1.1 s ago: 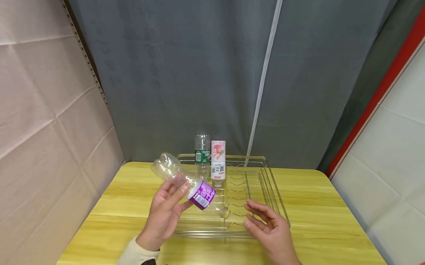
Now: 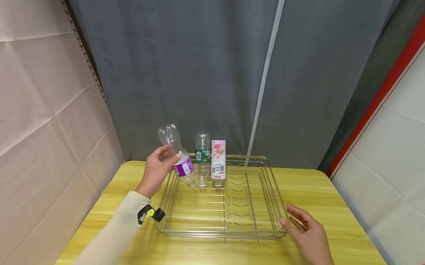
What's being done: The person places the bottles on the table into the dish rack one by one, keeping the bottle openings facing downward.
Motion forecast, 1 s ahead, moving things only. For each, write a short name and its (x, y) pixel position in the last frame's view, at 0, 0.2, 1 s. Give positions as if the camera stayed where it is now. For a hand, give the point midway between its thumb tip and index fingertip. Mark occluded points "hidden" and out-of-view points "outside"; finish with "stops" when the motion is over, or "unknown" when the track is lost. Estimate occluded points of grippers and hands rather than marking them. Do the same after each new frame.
clear plastic bottle with purple label: (178, 155) (180, 156) (187, 158)
left hand: (175, 151) (176, 149) (184, 152)

